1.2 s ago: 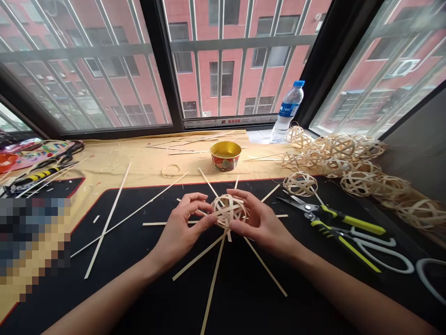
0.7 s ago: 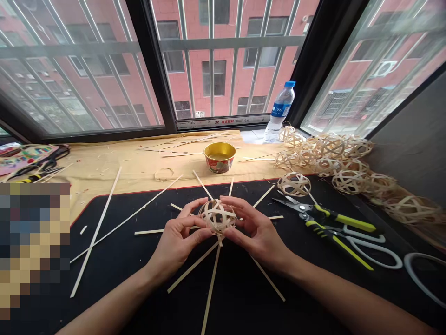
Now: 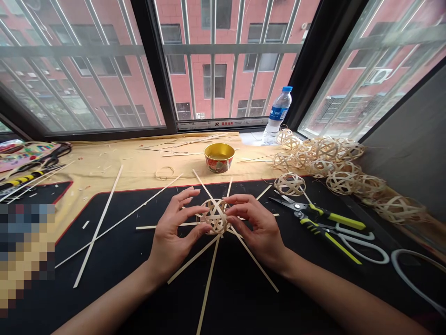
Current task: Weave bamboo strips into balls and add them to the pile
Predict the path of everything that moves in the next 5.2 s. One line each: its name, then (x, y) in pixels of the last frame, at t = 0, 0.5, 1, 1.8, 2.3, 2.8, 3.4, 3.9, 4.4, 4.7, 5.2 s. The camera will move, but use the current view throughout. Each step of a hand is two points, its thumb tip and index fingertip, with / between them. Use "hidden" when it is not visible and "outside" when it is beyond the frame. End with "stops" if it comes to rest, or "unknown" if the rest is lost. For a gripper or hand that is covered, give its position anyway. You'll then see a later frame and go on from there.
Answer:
woven bamboo ball: (215, 216) (213, 218) (213, 224) (200, 206) (202, 205) (204, 206) (198, 203) stops
black and lime-green shears: (314, 218) (314, 218) (314, 218) (314, 218) (314, 218) (342, 238) (260, 231) (251, 235) (250, 240) (245, 242) (242, 243)
left hand: (210, 223)/(211, 212) (211, 225)/(214, 221) (217, 226)/(214, 235) (202, 206)/(202, 210) (202, 206)/(205, 207) (204, 211)/(207, 210) (198, 210)/(201, 210) (200, 212)/(202, 213) stops
right hand: (230, 217)/(226, 216) (227, 219)/(225, 220) (228, 227)/(219, 226) (261, 190)/(254, 189) (315, 239)/(321, 210) (350, 256)/(338, 217) (274, 243)/(267, 211) (267, 243)/(261, 212) (265, 246)/(261, 214) (265, 249)/(255, 218) (258, 248)/(251, 218)

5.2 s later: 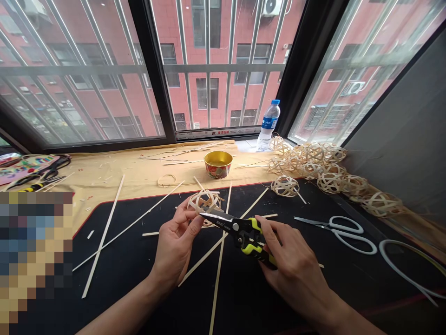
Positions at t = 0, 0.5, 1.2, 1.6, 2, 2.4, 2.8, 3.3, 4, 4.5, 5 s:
woven bamboo ball: (205, 207) (205, 207) (209, 209) (209, 208) (211, 213) (217, 216) (221, 222) (224, 224) (235, 222) (230, 230) (230, 229)
black and lime-green shears: (249, 234) (250, 236) (254, 239) (278, 230) (338, 238) (344, 236) stops
left hand: (207, 214)/(210, 211) (208, 215)/(210, 211) (212, 219)/(214, 217) (209, 218)/(211, 218) (211, 218)/(211, 224) (218, 225)/(219, 234) (224, 238)/(228, 245) (227, 244)/(233, 249) (228, 255)/(245, 244) (225, 244)/(230, 241) (222, 243)/(231, 248)
right hand: (262, 244)/(254, 216) (261, 244)/(253, 217) (267, 247)/(257, 219) (283, 241)/(281, 212) (340, 251)/(333, 220) (310, 237)/(303, 227) (237, 243)/(231, 236) (244, 245)/(236, 244) (245, 224)/(231, 224) (239, 239)/(234, 237) (247, 239)/(239, 225)

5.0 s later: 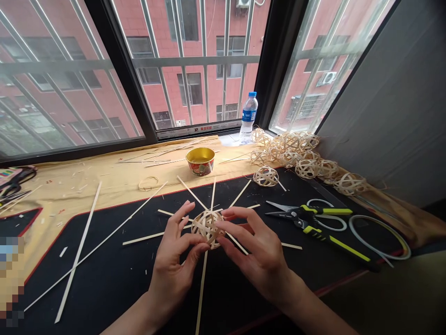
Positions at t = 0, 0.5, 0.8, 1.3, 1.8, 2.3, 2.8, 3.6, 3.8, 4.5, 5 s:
woven bamboo ball: (208, 229) (209, 237) (207, 232) (206, 231) (204, 230) (201, 226) (198, 223) stops
black and lime-green shears: (311, 221) (311, 221) (311, 221) (311, 221) (311, 221) (311, 221) (332, 220) (262, 254) (257, 255) (252, 255) (286, 229)
left hand: (203, 244)/(211, 247) (211, 244)/(214, 252) (212, 241)/(216, 246) (209, 243)/(212, 250) (208, 243)/(211, 251) (205, 236)/(208, 242) (200, 231)/(201, 233) (204, 235)/(205, 239) (202, 233)/(203, 236) stops
right hand: (224, 237)/(215, 224) (224, 240)/(218, 236) (220, 244)/(214, 238) (221, 244)/(215, 242) (221, 243)/(213, 243) (319, 238)/(314, 206) (336, 237)/(324, 203) (275, 260)/(259, 228) (273, 258)/(256, 226) (270, 258)/(252, 228) (288, 238)/(284, 209)

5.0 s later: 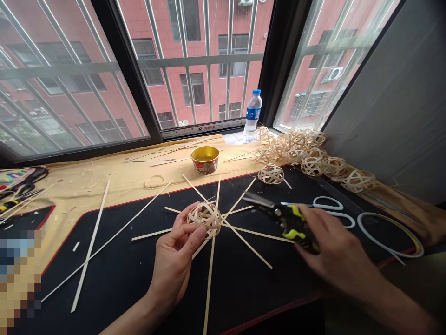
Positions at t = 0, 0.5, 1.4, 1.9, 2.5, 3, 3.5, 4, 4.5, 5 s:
woven bamboo ball: (205, 220) (206, 222) (211, 227) (216, 224) (230, 234) (226, 231) (230, 234) (227, 231) (228, 227) (229, 235)
black and lime-green shears: (293, 223) (313, 215) stops
left hand: (206, 227)/(209, 228) (210, 230)/(213, 233) (218, 241)/(223, 242) (213, 249)/(225, 236) (209, 240)/(218, 235) (212, 237)/(215, 231) (213, 234)/(212, 232) (219, 239)/(209, 231) (220, 242)/(223, 237) (224, 251)/(233, 255)
right hand: (294, 233)/(290, 205) (289, 220)/(283, 212) (228, 237)/(223, 236) (238, 231)/(229, 227) (244, 227)/(244, 223) (238, 227)/(239, 224) (249, 228)/(244, 223) (242, 222)/(237, 221) (234, 224)/(228, 209) (236, 238)/(231, 211)

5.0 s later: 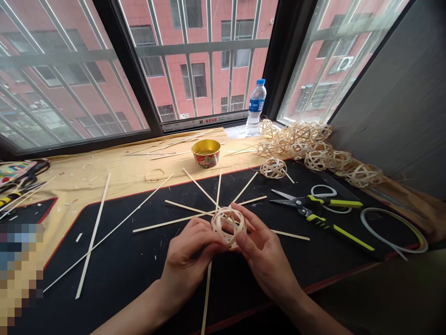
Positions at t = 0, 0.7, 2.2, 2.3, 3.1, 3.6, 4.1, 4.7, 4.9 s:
woven bamboo ball: (229, 228) (233, 227) (237, 228) (237, 228) (240, 227) (240, 233) (235, 229) stops
left hand: (224, 244)/(233, 248) (227, 244)/(229, 250) (229, 250)/(236, 253) (228, 251)/(236, 253) (228, 254)/(233, 250) (229, 262)/(229, 264) (226, 257)/(227, 254) (223, 249)/(238, 242) (225, 246)/(234, 244)
right hand: (236, 231)/(232, 205) (238, 232)/(236, 208) (245, 234)/(248, 211) (246, 231)/(247, 212) (247, 241)/(252, 209) (253, 251)/(252, 215) (250, 237)/(247, 215) (240, 232)/(246, 217) (238, 235)/(249, 215)

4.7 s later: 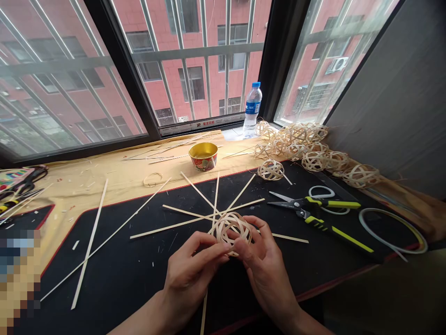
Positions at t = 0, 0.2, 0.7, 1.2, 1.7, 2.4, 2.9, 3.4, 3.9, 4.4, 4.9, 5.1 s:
left hand: (221, 255)/(235, 248) (223, 252)/(232, 250) (225, 251)/(233, 255) (226, 253)/(225, 253) (220, 253)/(226, 259) (225, 246)/(217, 233) (225, 241)/(204, 232) (227, 250)/(210, 247) (225, 252)/(217, 254) (227, 251)/(216, 252) (223, 248)/(228, 234) (219, 244)/(222, 229)
right hand: (238, 238)/(244, 221) (235, 241)/(247, 220) (231, 247)/(241, 223) (231, 246)/(233, 222) (227, 248)/(232, 224) (228, 239)/(227, 219) (217, 263)/(223, 217) (220, 263)/(223, 219) (222, 260)/(225, 217) (218, 263)/(228, 218) (221, 261)/(231, 219) (223, 257)/(231, 219)

